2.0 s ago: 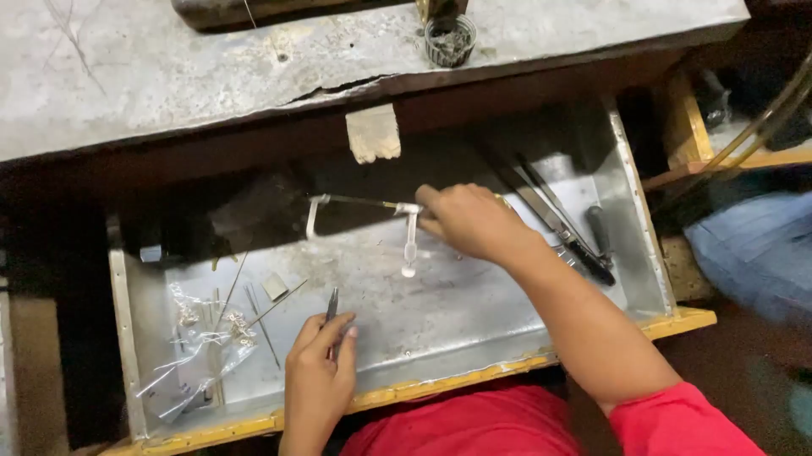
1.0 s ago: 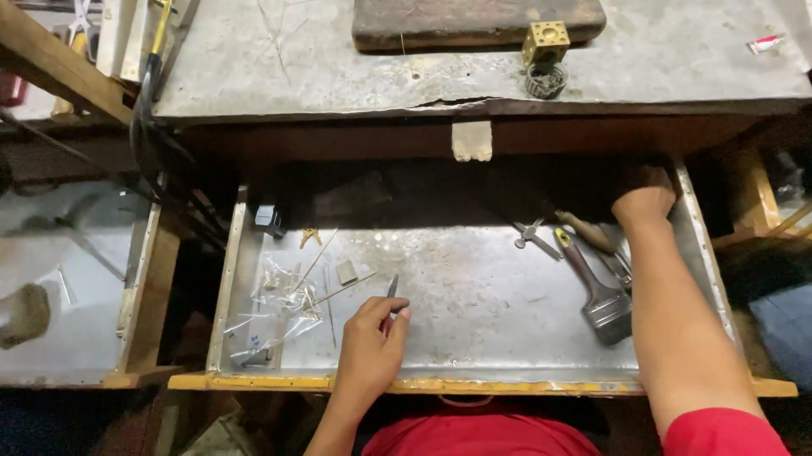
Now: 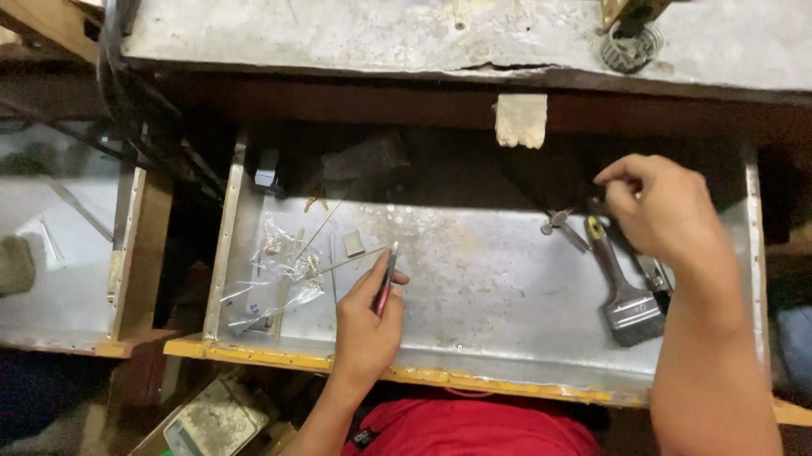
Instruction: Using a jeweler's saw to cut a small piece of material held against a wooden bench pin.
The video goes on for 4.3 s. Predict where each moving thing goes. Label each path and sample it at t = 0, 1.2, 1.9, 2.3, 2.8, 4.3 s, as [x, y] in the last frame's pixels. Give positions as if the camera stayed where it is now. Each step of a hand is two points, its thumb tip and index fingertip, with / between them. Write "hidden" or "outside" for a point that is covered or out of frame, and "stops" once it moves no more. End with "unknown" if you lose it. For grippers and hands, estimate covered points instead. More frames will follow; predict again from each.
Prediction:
jeweler's saw: [563, 213] [563, 213] [563, 213] [563, 213] [563, 213] [597, 195]
red-handled pliers: [384, 291] [496, 168] [490, 188] [491, 200] [488, 187] [481, 194]
small metal piece: hidden [540, 161] [532, 161] [541, 170] [535, 164] [522, 149]
left hand: [394, 294]/[392, 250] [487, 181]/[509, 135] [485, 192]/[517, 145] [500, 213]/[528, 173] [493, 192]/[521, 150] [491, 196]/[515, 149]
right hand: [620, 186]/[599, 185] [550, 162]/[542, 152] [535, 180]/[544, 166] [554, 165]/[529, 164] [543, 167]/[535, 171] [585, 201]/[608, 172]

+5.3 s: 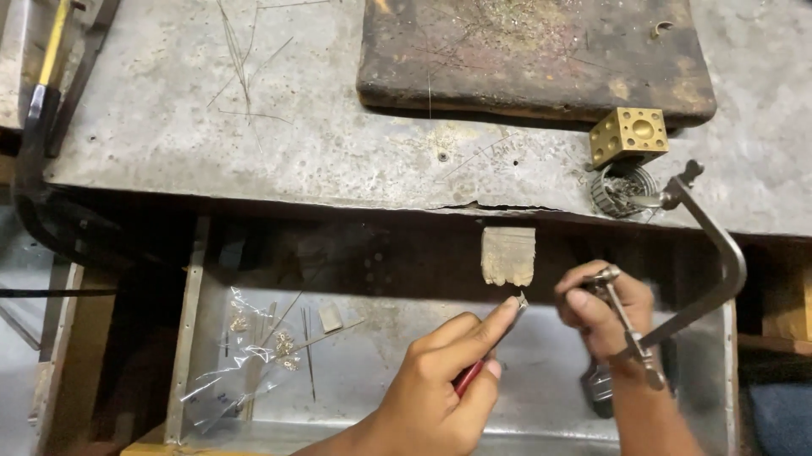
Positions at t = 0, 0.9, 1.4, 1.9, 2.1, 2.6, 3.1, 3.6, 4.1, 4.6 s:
jeweler's saw: [666, 279] [553, 345] [571, 373] [555, 368] [562, 373] [551, 359] [548, 366] [537, 343] [545, 346] [555, 358]
red-handled pliers: [481, 361] [477, 345] [476, 340] [475, 344] [469, 334] [460, 326] [463, 326] [461, 326] [461, 325] [472, 341]
left hand: [493, 360]/[516, 302] [487, 341]/[512, 290] [487, 337]/[515, 282] [486, 335]/[516, 286] [474, 334]/[514, 282] [464, 327]/[514, 285] [464, 328]/[516, 285] [466, 327]/[515, 286] [464, 330]/[515, 284] [487, 334]/[513, 277]
right hand: [571, 294]/[562, 288] [494, 297]/[512, 318] [530, 290]/[524, 283] [538, 280]/[526, 279] [517, 290]/[526, 306] [523, 280]/[522, 288] [523, 281]/[521, 290] [515, 281]/[520, 290] [500, 299]/[518, 307] [537, 299]/[504, 287]

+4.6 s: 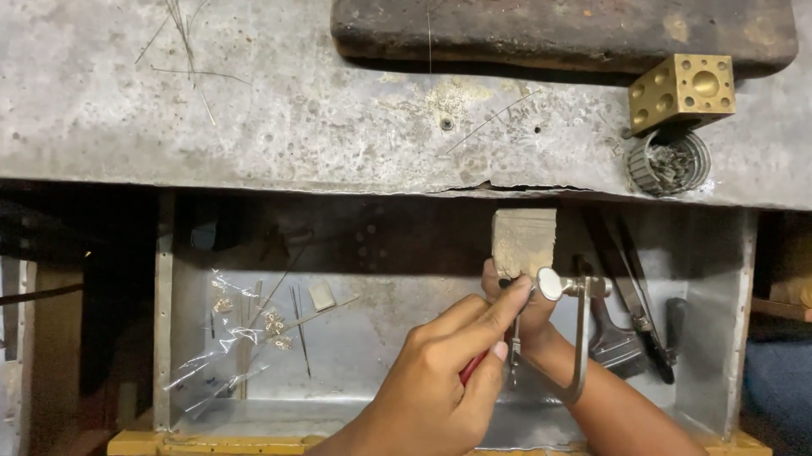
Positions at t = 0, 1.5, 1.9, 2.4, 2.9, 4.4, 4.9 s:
jeweler's saw: [558, 332] [561, 341] [544, 319] [553, 339] [541, 321] [562, 330] [572, 334]
red-handled pliers: [481, 355] [469, 338] [470, 343] [468, 346] stops
right hand: [541, 271]/[507, 258] [507, 267]/[525, 277] [517, 252]/[520, 257] [500, 278]/[510, 280] [490, 273]/[515, 283] [537, 243]/[526, 244] [509, 257]/[523, 274]

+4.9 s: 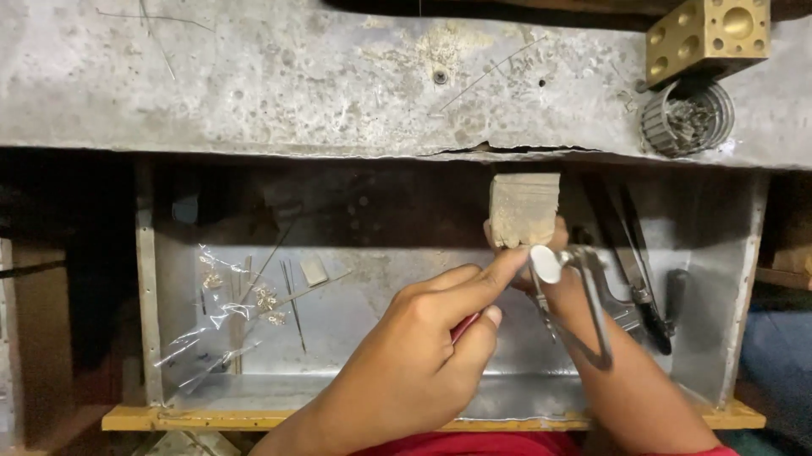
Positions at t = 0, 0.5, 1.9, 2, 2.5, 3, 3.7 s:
jeweler's saw: [574, 304] [563, 313] [551, 286] [553, 287] [553, 293] [583, 314] [572, 297]
red-handled pliers: [471, 322] [471, 322] [486, 329] [488, 331] [487, 326] stops
left hand: [489, 313]/[530, 251] [491, 314]/[527, 252] [505, 325]/[524, 259] [506, 326]/[522, 260] [503, 317]/[523, 256] stops
right hand: [510, 226]/[524, 244] [493, 250]/[511, 249] [518, 235]/[518, 240] [530, 233]/[524, 238] [491, 229]/[517, 248] [521, 226]/[539, 239] [503, 228]/[533, 244]

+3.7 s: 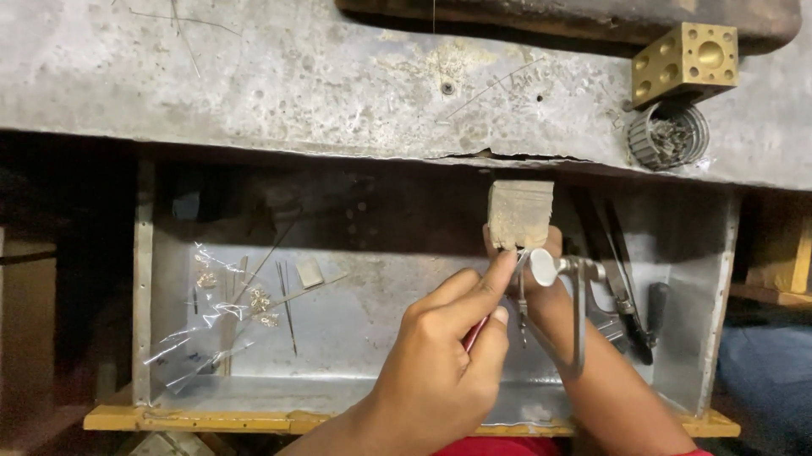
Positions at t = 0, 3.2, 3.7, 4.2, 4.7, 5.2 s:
jeweler's saw: [561, 310] [565, 332] [596, 336] [556, 319] [547, 324] [567, 319]
red-handled pliers: [482, 324] [319, 342] [348, 416] [486, 374] [475, 342] [469, 325]
small metal piece: [524, 251] hidden hidden [527, 294] [523, 265] [521, 248]
left hand: [499, 318]/[517, 258] [337, 344]/[341, 323] [351, 405]/[352, 359] [488, 370]/[518, 292] [463, 349]/[515, 273] [484, 310]/[510, 257]
right hand: [496, 243]/[525, 259] [544, 306]/[573, 328] [545, 301]/[561, 333] [506, 270]/[510, 296] [485, 253]/[497, 277] [497, 250]/[518, 262]

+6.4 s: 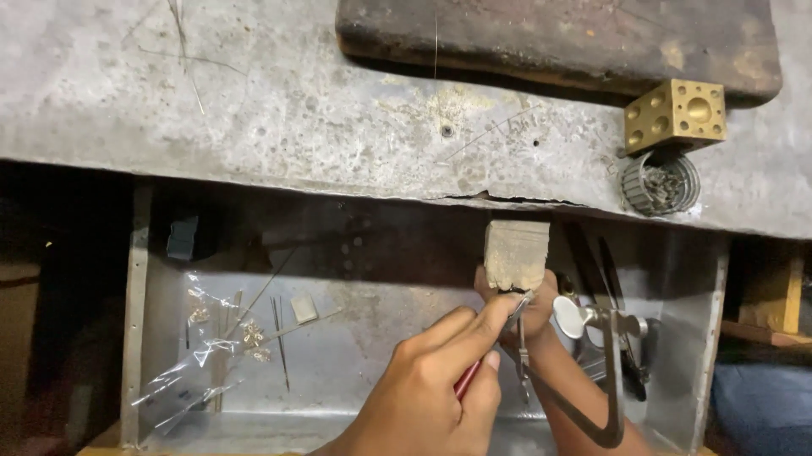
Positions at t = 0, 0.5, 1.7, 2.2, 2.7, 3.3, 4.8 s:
jeweler's saw: [584, 365] [564, 348] [577, 365] [543, 339] [561, 355] [553, 351] [695, 440]
red-handled pliers: [475, 367] [470, 357] [463, 353] [467, 355] [467, 354] [466, 352] [489, 382]
small metal piece: [530, 294] [522, 290] [520, 294] [522, 293] [523, 292] hidden [534, 311]
left hand: [491, 355]/[522, 298] [483, 350]/[516, 286] [477, 348]/[513, 293] [484, 351]/[514, 294] [483, 348]/[521, 291] [485, 347]/[516, 290] [512, 372]/[536, 310]
right hand: [482, 270]/[505, 305] [487, 270]/[507, 271] [520, 261]/[528, 273] [522, 266]/[517, 276] [512, 268]/[525, 275] [503, 268]/[518, 273] [534, 320]/[535, 302]

